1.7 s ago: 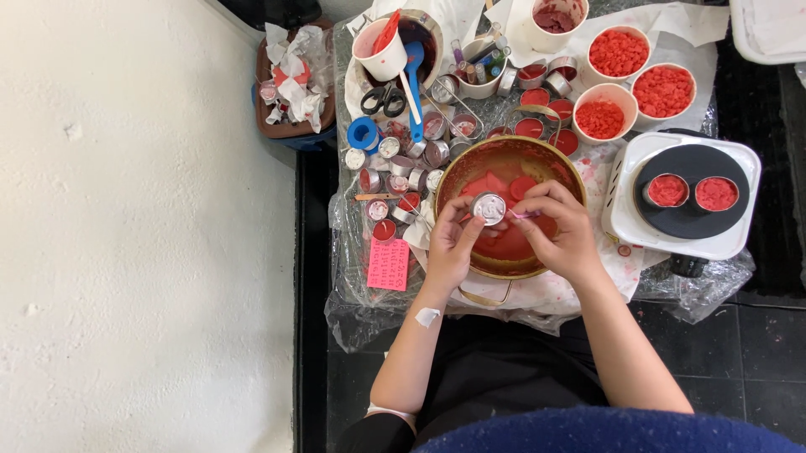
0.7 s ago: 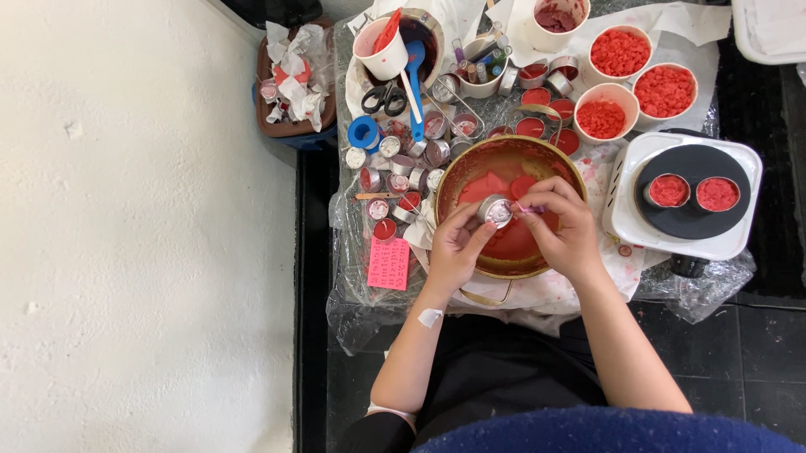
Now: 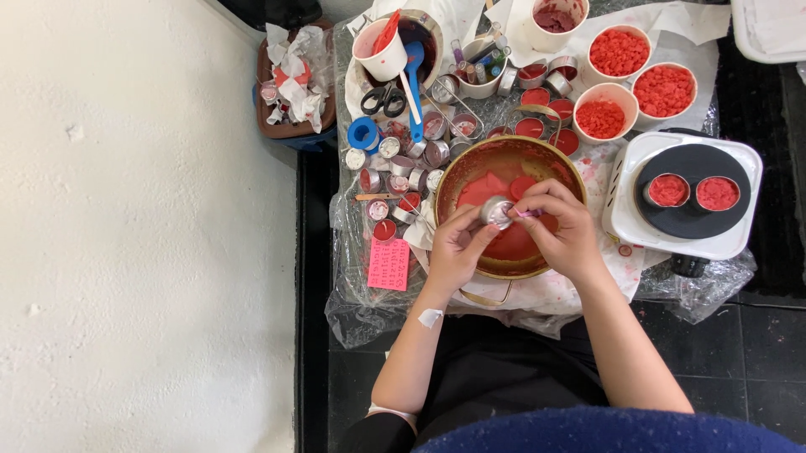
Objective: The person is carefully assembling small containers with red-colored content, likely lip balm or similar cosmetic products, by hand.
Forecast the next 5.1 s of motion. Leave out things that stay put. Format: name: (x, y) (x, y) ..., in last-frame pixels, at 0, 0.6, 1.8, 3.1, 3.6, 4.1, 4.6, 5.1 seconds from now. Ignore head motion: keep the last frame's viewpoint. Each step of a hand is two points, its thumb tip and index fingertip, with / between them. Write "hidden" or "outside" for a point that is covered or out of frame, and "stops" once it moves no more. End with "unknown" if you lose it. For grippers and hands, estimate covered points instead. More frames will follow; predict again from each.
small metal tealight cup with red wax: (496, 211) (498, 212) (499, 213) (494, 213) (498, 220) (483, 216) (485, 215) (490, 229)
left hand: (494, 228)/(496, 207) (498, 229)/(499, 208) (499, 230)/(500, 209) (487, 223)/(494, 208) (492, 224)/(498, 211) (475, 222)/(482, 204) (484, 229)/(485, 209) (491, 233)/(495, 220)
right hand: (519, 218)/(517, 208) (518, 221)/(514, 212) (517, 221)/(512, 212) (521, 216)/(520, 209) (520, 216)/(519, 208) (521, 213)/(502, 203) (521, 209)/(528, 210) (504, 230)/(509, 219)

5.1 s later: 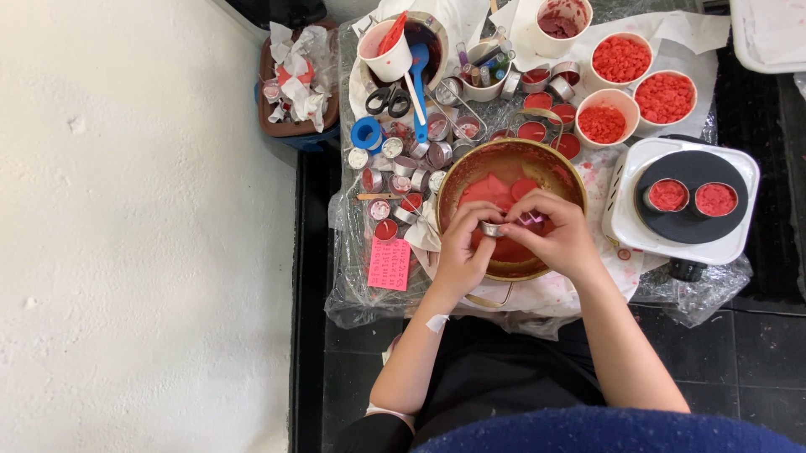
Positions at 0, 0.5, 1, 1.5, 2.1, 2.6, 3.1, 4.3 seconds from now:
small metal tealight cup with red wax: (492, 228) (495, 219) (484, 211) (426, 236) (429, 221) (429, 230) (410, 247) (423, 235)
small pink-purple hand tool: (529, 219) (522, 214) (515, 209) (483, 212) (447, 216) (448, 229) (423, 248) (449, 231)
crumpled white tissue: (423, 229) (423, 229) (423, 229) (414, 224) (414, 237) (412, 224) (409, 220) (420, 250)
left hand: (493, 233)/(497, 219) (498, 232)/(498, 209) (430, 249)/(414, 229) (411, 246)/(405, 237) (399, 239)/(396, 231) (396, 243)/(404, 224) (399, 245)/(398, 229) (418, 249)/(418, 229)
right hand: (505, 230)/(511, 219) (524, 211)/(514, 202) (487, 218)/(487, 190) (422, 255)/(428, 225) (429, 235)/(437, 205) (426, 250)/(426, 214) (411, 266)/(400, 239) (427, 256)/(419, 219)

